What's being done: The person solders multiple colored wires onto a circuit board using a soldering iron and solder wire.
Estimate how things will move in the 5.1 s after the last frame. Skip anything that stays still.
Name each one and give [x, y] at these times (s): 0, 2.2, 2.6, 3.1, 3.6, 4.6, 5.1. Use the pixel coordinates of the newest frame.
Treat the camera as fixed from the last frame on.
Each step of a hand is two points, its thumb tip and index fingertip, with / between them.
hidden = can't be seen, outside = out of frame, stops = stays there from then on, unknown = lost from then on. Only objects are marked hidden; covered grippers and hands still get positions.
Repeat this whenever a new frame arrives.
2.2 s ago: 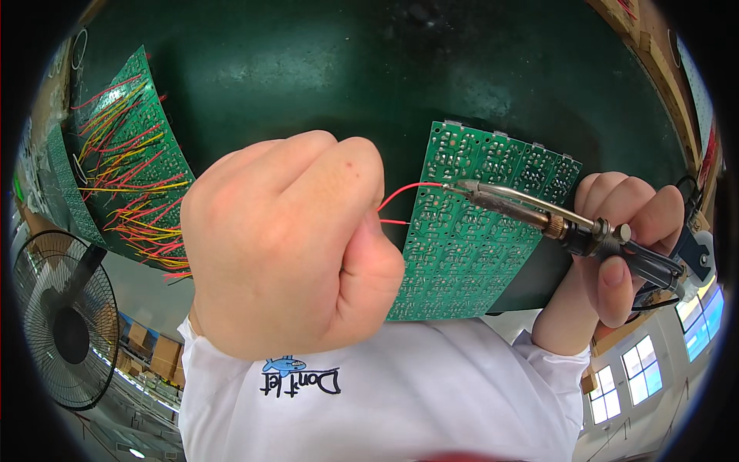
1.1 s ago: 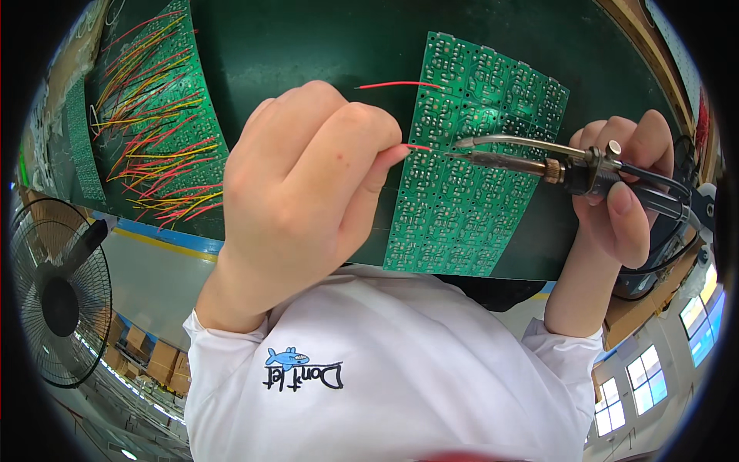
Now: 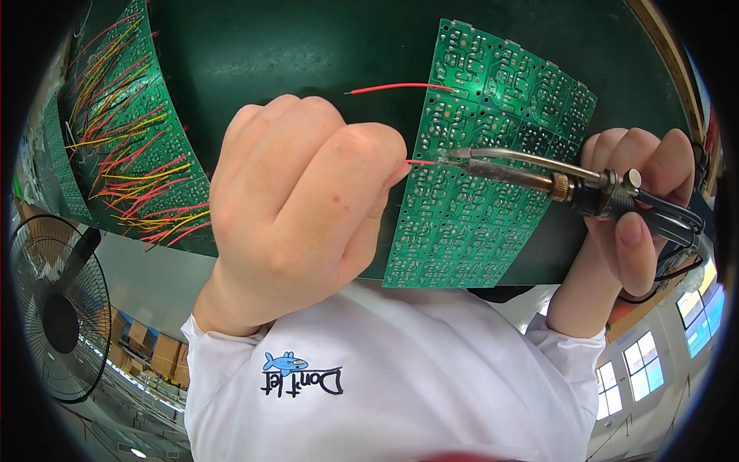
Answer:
soldering iron with solder feed tube: [592, 195] [587, 185] [608, 185] [607, 172] [595, 191] [584, 212] [609, 213]
short red wire: [416, 162] [408, 147] [416, 147] [393, 139] stops
short red wire: hidden hidden hidden hidden [389, 218] [427, 201] [423, 201]
short red wire: hidden hidden hidden hidden [387, 197] [421, 185] [417, 187]
left hand: [381, 148]/[371, 155] [369, 130]/[365, 135] [368, 130]/[368, 134] [329, 104]/[352, 97] [375, 202]/[359, 204] [398, 195]/[400, 202] [399, 196]/[397, 204]
right hand: [620, 230]/[648, 192] [627, 226]/[644, 184] [648, 222]/[654, 173] [648, 201]/[654, 169] [637, 219]/[651, 183] [615, 251]/[644, 200] [641, 244]/[653, 192]

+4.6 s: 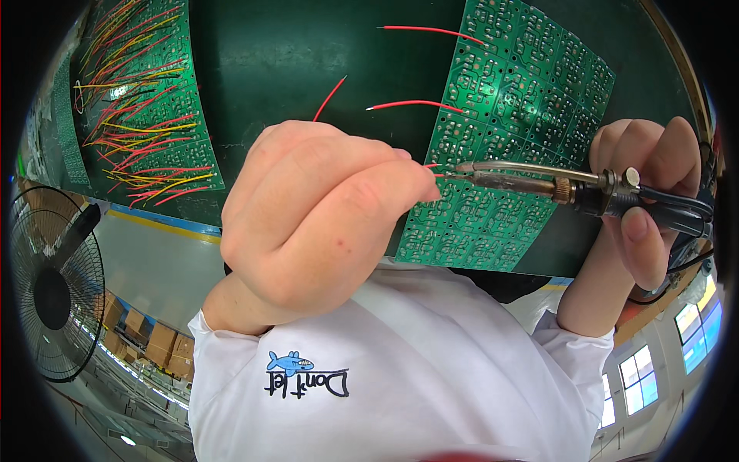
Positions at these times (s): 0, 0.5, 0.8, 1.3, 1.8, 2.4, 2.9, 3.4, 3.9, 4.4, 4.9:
soldering iron with solder feed tube: [593, 196] [617, 199] [655, 203] [564, 253] [568, 257] [563, 261] [585, 264] [580, 239] [576, 285] [547, 297] [532, 292]
short red wire: [439, 176] [434, 175] [410, 170] [428, 169] stops
short red wire: [432, 165] [427, 167] [409, 159] [397, 211] [415, 211] [437, 217] [440, 221] [413, 222] stops
short red wire: [329, 98] [329, 98] [329, 98] [329, 98] [329, 98] [329, 98] [329, 98] [329, 98] [351, 171] [407, 249] [413, 250]
left hand: [408, 172]/[411, 174] [410, 173]/[409, 175] [378, 157]/[383, 164] [347, 189]/[356, 204] [365, 181]/[385, 196] [373, 188]/[408, 204] [382, 191]/[415, 208] [307, 113]/[291, 99] [299, 179]/[321, 185] [362, 235]/[390, 242] [352, 228]/[395, 246]
right hand: [625, 234]/[651, 187] [650, 229]/[659, 179] [687, 252]/[691, 208] [585, 288]/[614, 254] [588, 294]/[618, 263] [578, 297]/[617, 264] [605, 299]/[631, 261] [609, 277]/[624, 250] [600, 307]/[616, 278] [564, 327]/[593, 292] [544, 327]/[579, 295]

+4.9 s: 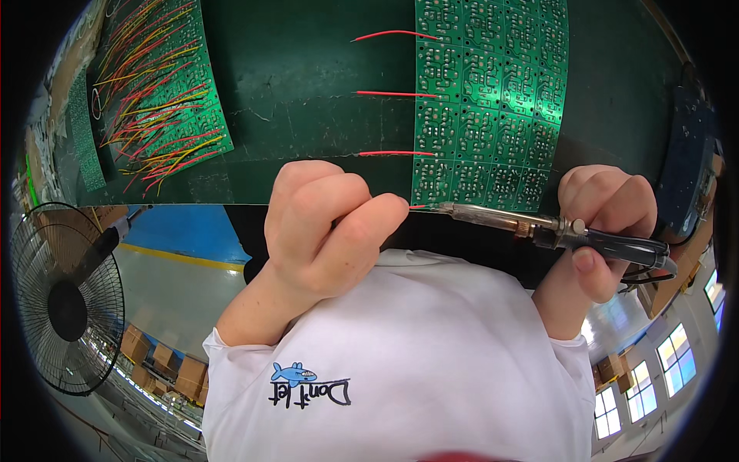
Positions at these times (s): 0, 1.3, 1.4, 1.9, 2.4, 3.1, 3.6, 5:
soldering iron with solder feed tube: [551, 234] [579, 221] [578, 223] [578, 211] [576, 209] [580, 211] [593, 211] [598, 206]
short red wire: [415, 207] [413, 205] [398, 215] stops
left hand: [353, 199]/[394, 203] [357, 204]/[384, 210] [316, 183]/[343, 187] unknown
right hand: [572, 268]/[603, 230] [604, 244]/[619, 214] [605, 246]/[617, 215] [608, 231]/[614, 208] [604, 229]/[609, 207] [605, 227]/[606, 208] [605, 225]/[609, 210] [613, 214]/[610, 198]

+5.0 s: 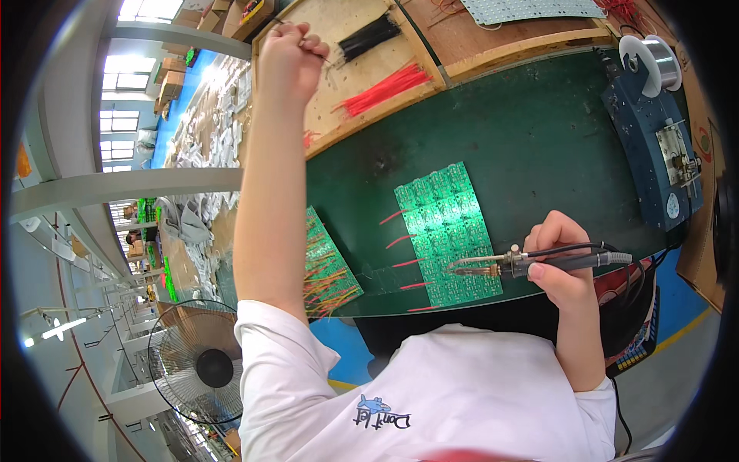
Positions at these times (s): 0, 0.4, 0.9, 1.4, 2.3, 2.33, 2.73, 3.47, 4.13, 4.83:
soldering iron with solder feed tube: [527, 268] [524, 261] [526, 260] [529, 243] [502, 183] [502, 183] [492, 185] [497, 182] [504, 176] [511, 210]
bunch of thin black wires: [303, 40] [323, 188] [334, 192] [359, 200] [403, 216] [404, 216] [405, 217] [406, 217] [339, 196] hidden
left hand: [300, 22]/[300, 24] [338, 174]/[332, 163] [339, 185]/[343, 173] [391, 198]/[387, 207] [408, 209]/[400, 211] [409, 209]/[401, 211] [410, 210]/[402, 212] [410, 209]/[403, 211] [339, 194]/[339, 196] [413, 229]/[404, 234]
right hand: [533, 268]/[548, 256] [537, 261]/[553, 249] [538, 260]/[552, 248] [545, 235]/[561, 220] [506, 171]/[526, 149] [507, 174]/[524, 150] [496, 179]/[517, 157] [502, 176]/[519, 153] [510, 166]/[526, 148] [515, 205]/[534, 182]

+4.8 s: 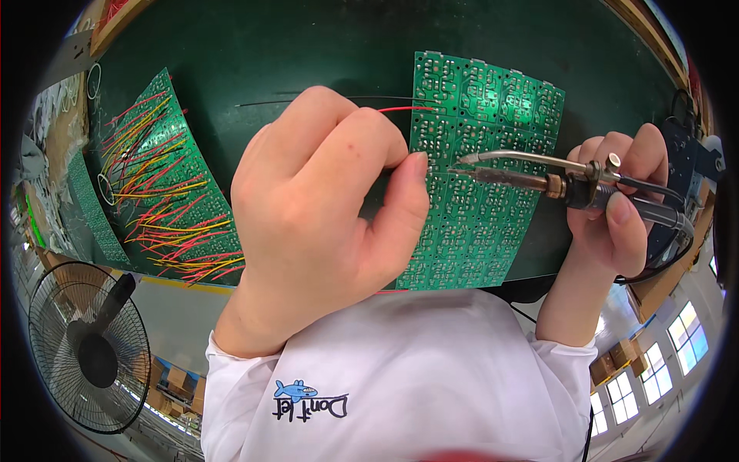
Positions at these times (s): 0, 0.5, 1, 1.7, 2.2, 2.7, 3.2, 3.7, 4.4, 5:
soldering iron with solder feed tube: [584, 193] [574, 198] [570, 197] [576, 211] [579, 221] [562, 230] [551, 226] [582, 205] [584, 154] [619, 173]
green circuit board panel: [478, 176] [478, 176] [478, 176] [478, 176] [478, 176] [478, 176] [478, 176] [478, 176] [478, 176] [495, 167]
bunch of thin black wires: hidden hidden hidden [338, 156] hidden hidden hidden hidden [376, 97] [429, 109]
left hand: [398, 156]/[380, 167] [399, 158]/[382, 166] [392, 159]/[378, 164] [288, 153]/[272, 175] [392, 208]/[379, 212] [389, 212]/[379, 216] [386, 212]/[379, 216] [385, 213]/[378, 217] [378, 103]/[361, 79] [431, 111]/[439, 94]
right hand: [616, 209]/[629, 180] [602, 220]/[625, 187] [600, 222]/[623, 187] unknown

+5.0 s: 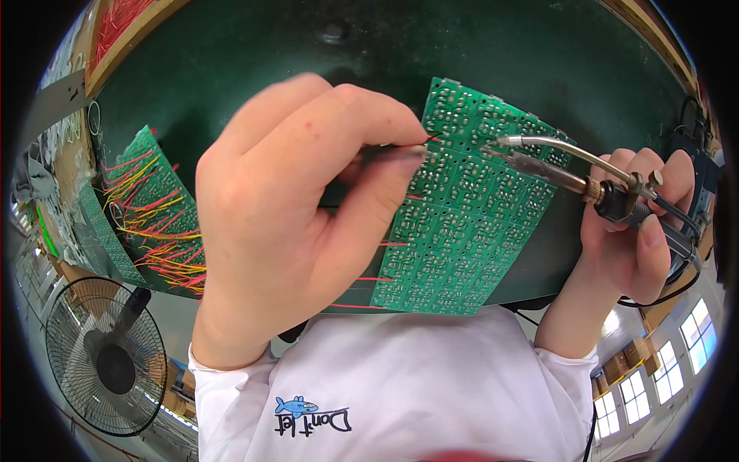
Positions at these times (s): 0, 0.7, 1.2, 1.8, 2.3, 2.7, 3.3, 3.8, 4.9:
soldering iron with solder feed tube: [614, 201] [602, 200] [564, 218] [563, 214] [576, 218] [584, 214] [595, 202] [585, 244] [518, 302]
green circuit board panel: [464, 204] [448, 218] [448, 231] [431, 234] stops
short red wire: [389, 245] [389, 245] [389, 245] [389, 245] [389, 245] [389, 245] [389, 245] [385, 241] [397, 284]
bunch of thin black wires: [381, 154] [374, 160] [364, 206] [388, 204] [402, 210] [396, 203] hidden hidden hidden
left hand: [386, 154]/[390, 136] [369, 149]/[381, 152] [368, 172]/[370, 173] [366, 172]/[377, 177] [364, 178]/[382, 180] [368, 174]/[384, 175] [194, 308]/[169, 254] [362, 244]/[357, 253] [383, 289]/[371, 287]
right hand: [647, 232]/[656, 207] [642, 230]/[651, 202] [597, 251]/[624, 210] [591, 249]/[624, 213] [605, 255]/[632, 212] [620, 245]/[638, 207] [638, 237]/[644, 212] [615, 270]/[623, 252] [533, 332]/[573, 297]

